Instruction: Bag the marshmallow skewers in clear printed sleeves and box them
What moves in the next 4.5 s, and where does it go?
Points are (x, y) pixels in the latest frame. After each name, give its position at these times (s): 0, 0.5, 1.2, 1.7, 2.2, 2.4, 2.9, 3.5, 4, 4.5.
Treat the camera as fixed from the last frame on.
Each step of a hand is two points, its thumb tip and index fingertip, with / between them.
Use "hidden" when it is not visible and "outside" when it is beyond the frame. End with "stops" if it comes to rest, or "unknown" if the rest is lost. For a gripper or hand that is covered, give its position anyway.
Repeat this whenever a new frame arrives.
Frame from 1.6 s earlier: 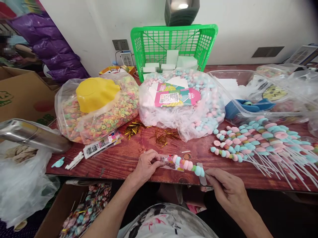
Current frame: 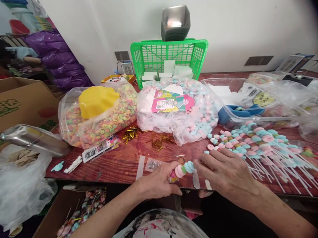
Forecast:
pastel marshmallow skewer: (180, 171) (180, 176) (169, 186) (172, 175) (171, 180) (173, 186) (165, 198) (169, 183) (163, 185) (167, 183)
clear printed sleeve: (172, 177) (176, 179) (162, 193) (166, 175) (168, 181) (168, 189) (161, 205) (168, 185) (163, 188) (166, 186)
left hand: (183, 195)/(186, 173) (181, 185)/(187, 156) (173, 214)/(181, 161) (180, 193)/(178, 181) (180, 204)/(174, 189) (177, 221)/(170, 197) (189, 216)/(180, 204) (174, 168)/(174, 181) (165, 159)/(170, 161) (168, 174)/(176, 174)
right hand: (203, 165)/(197, 164) (201, 175)/(196, 174) (192, 182)/(187, 182) (200, 178)/(198, 180) (196, 177)/(191, 179) (198, 178)/(197, 183) (180, 193)/(179, 195) (183, 173)/(176, 178) (161, 182)/(160, 184) (171, 173)/(169, 162)

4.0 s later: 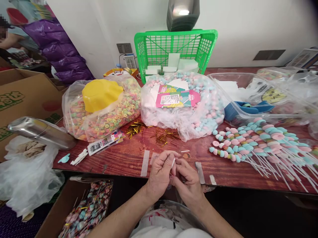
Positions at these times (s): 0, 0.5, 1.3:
pastel marshmallow skewer: (171, 178) (174, 177) (176, 196)
clear printed sleeve: (170, 182) (173, 180) (175, 200)
left hand: (173, 153)/(178, 155) (176, 168)/(183, 169) (179, 176)/(182, 177)
right hand: (169, 176)/(168, 178) (179, 168)/(176, 157) (181, 166)/(181, 172)

